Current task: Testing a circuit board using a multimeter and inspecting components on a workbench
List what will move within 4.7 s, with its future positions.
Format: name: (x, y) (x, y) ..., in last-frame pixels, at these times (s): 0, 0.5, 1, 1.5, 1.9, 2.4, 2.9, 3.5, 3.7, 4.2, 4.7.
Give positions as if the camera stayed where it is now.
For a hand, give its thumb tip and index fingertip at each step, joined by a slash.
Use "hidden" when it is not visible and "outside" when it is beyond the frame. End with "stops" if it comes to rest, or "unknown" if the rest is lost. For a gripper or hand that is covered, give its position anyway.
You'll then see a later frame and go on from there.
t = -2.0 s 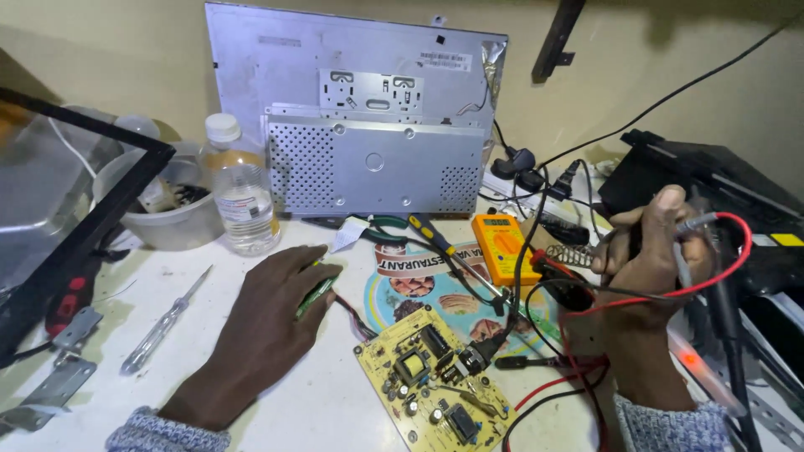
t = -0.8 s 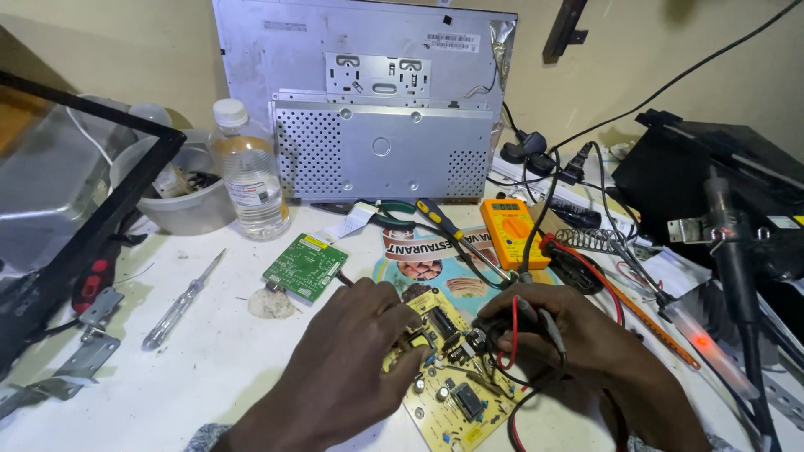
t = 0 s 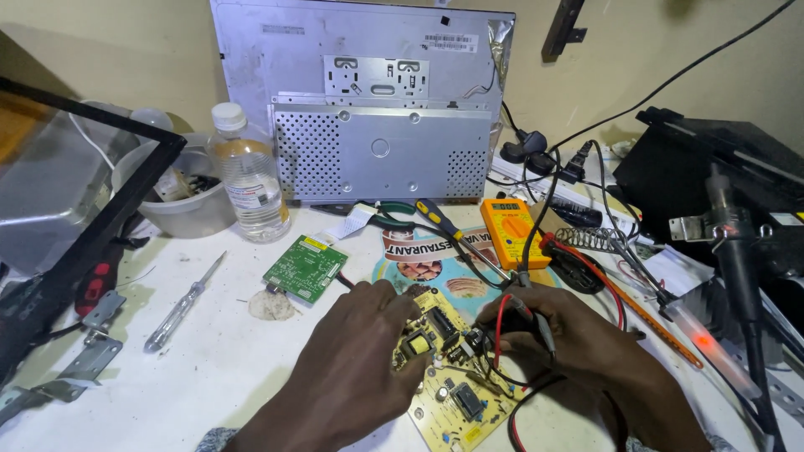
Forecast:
large yellow and green power circuit board: (450, 374) (450, 374) (451, 372) (453, 369) (423, 357) (404, 345) (396, 329) (402, 314) (396, 309) (390, 341) (390, 341)
multimeter probes with red and black leads: (536, 321) (532, 327) (535, 327) (546, 315) (559, 304) (545, 272) (472, 240) (445, 247) (437, 254) (445, 241) (455, 240)
black power cord plug: (492, 330) (488, 334) (492, 335) (486, 333) (497, 317) (497, 295) hidden hidden hidden hidden hidden
left hand: (428, 355)/(417, 306) (430, 363)/(413, 346) (426, 361)/(411, 354) (424, 364)/(414, 335) (393, 354)/(381, 328) (371, 349)/(356, 332) (383, 327)/(360, 311) (382, 293)/(370, 287) (375, 283)/(363, 280) (286, 248)/(294, 233) (308, 283)/(273, 229)
right hand: (495, 340)/(479, 319) (494, 344)/(473, 323) (523, 325)/(480, 321) (520, 320)/(488, 312) (522, 317)/(502, 289) (509, 245)/(488, 251) (467, 257)/(464, 217) (448, 254)/(450, 234) (445, 258)/(448, 239) (448, 255)/(454, 241) (461, 248)/(464, 238)

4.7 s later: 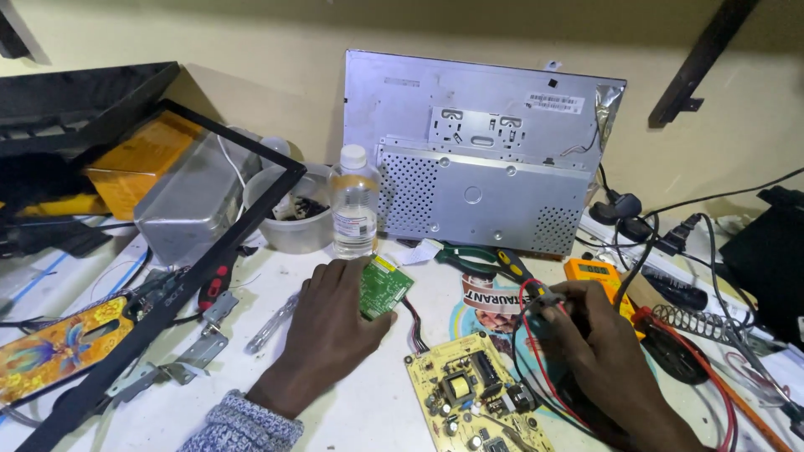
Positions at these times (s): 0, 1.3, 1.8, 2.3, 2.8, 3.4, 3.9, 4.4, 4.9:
large yellow and green power circuit board: (475, 402) (486, 428) (488, 427) (497, 419) (499, 411) (498, 399) (497, 395) (498, 407) (512, 419)
multimeter probes with red and black leads: (543, 299) (590, 371) (573, 376) (586, 365) (588, 362) (605, 361) (607, 360) (593, 364) (593, 354)
left hand: (390, 316)/(367, 259) (469, 411)/(453, 370) (467, 410)/(449, 387) (465, 402)/(449, 381) (472, 411)/(451, 370) (474, 435)/(454, 372) (478, 427)/(457, 365) (456, 367)/(451, 349) (488, 425)/(477, 366)
right hand: (550, 309)/(552, 298) (547, 436)/(527, 389) (548, 411)/(522, 385) (544, 399)/(526, 364) (543, 387)/(522, 359) (555, 385)/(532, 356) (549, 385)/(530, 351) (541, 384)/(524, 357) (556, 384)/(537, 357)

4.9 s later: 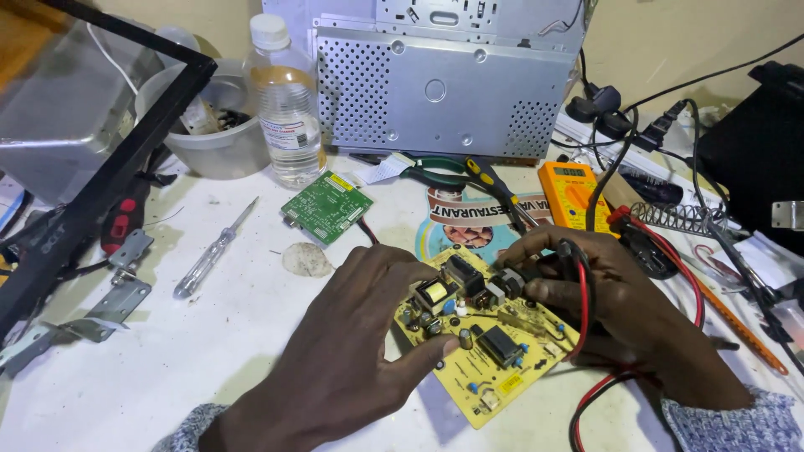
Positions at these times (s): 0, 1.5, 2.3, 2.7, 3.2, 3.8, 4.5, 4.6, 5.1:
large yellow and green power circuit board: (482, 331) (475, 330) (461, 320) (462, 317) (459, 315) (454, 310) (466, 301) (467, 301) (472, 306)
small green circuit board: (327, 207) (327, 207) (318, 201) (285, 236) stops
multimeter probes with red and black leads: (569, 255) (562, 255) (573, 264) (585, 261) (586, 259) (580, 260) (587, 253) (588, 253) (589, 247)
left hand: (455, 341)/(442, 279) (426, 312)/(431, 275) (370, 263)/(368, 239) (375, 258)/(379, 262) (373, 253)/(370, 268) (374, 246)/(374, 264) (385, 256)/(387, 265) (388, 262)/(386, 268) (390, 261)/(390, 275)
right hand: (529, 290)/(509, 265) (516, 291)/(495, 265) (517, 291)/(495, 264) (523, 289)/(498, 263) (522, 287)/(497, 260) (516, 290)/(499, 259) (525, 275)/(500, 238) (528, 276)/(503, 235) (535, 270)/(501, 238)

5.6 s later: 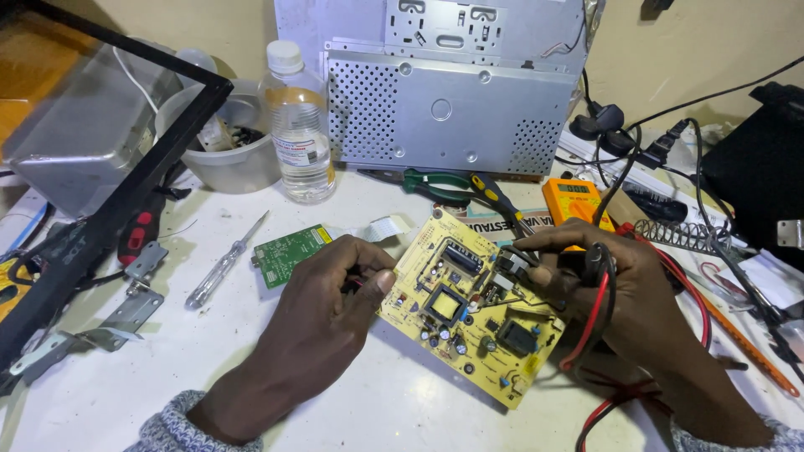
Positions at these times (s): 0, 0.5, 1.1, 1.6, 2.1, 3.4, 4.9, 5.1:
large yellow and green power circuit board: (470, 308) (468, 303) (467, 310) (464, 306) (467, 306) (466, 295) (471, 339) (474, 340)
multimeter probes with red and black leads: (595, 260) (587, 249) (580, 241) (573, 244) (575, 239) (593, 248) (554, 263) (552, 263)
left hand: (389, 273)/(390, 280) (390, 270)/(390, 277) (398, 276)/(392, 277) (398, 272)/(388, 273) (423, 297)/(407, 253) (431, 311)/(410, 247) (390, 265)/(383, 297) (397, 269)/(393, 289)
right hand: (532, 273)/(523, 248) (529, 268)/(532, 262) (518, 263)/(541, 278) (514, 261)/(534, 274) (515, 262)/(542, 279) (529, 252)/(542, 261) (493, 286)/(501, 292) (492, 287)/(498, 296)

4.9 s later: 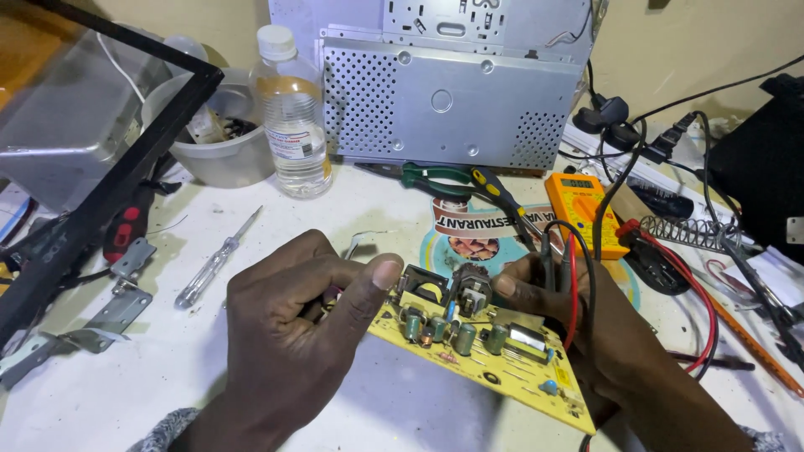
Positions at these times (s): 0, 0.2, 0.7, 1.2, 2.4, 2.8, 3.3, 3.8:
large yellow and green power circuit board: (471, 342) (475, 343) (466, 333) (458, 353) (470, 336) (467, 310) (459, 297) (448, 280)
multimeter probes with red and black leads: (558, 261) (556, 262) (561, 264) (640, 351) (642, 311) (631, 276) (604, 277) (607, 280)
left hand: (386, 266)/(379, 299) (394, 270)/(389, 292) (359, 234)/(378, 265) (391, 261)/(401, 274) (392, 258)/(396, 273) (382, 251)/(384, 268) (377, 250)/(382, 270) (369, 247)/(375, 263)
right hand: (494, 285)/(502, 291) (493, 286)/(499, 296) (503, 288)/(511, 299) (505, 335)/(509, 333) (525, 307)/(529, 303) (532, 272)/(530, 271) (525, 266)/(522, 249) (532, 266)/(526, 249)

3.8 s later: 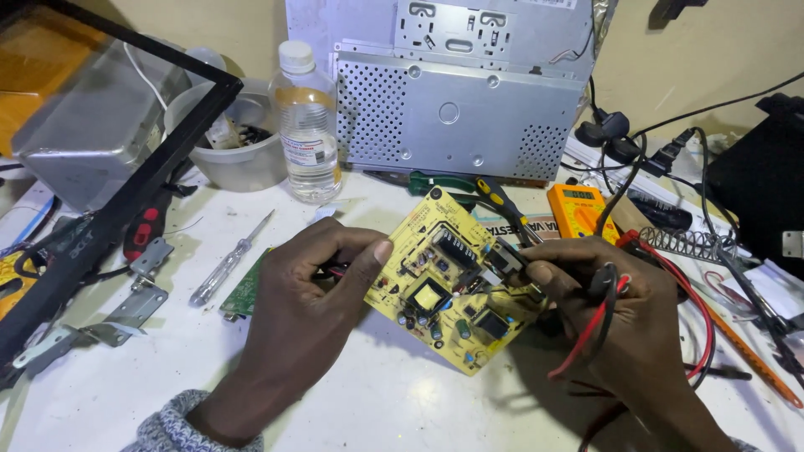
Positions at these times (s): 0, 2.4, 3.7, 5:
multimeter probes with red and black leads: (607, 282) (560, 347) stops
soldering iron with translucent handle: hidden (592, 388) (524, 385) (529, 381)
orange hacksaw blade: (750, 355) (750, 355) (646, 208) (522, 264)
left hand: (383, 247)/(387, 262) (621, 419)/(623, 417) (545, 401)/(545, 402) (544, 391)/(523, 408)

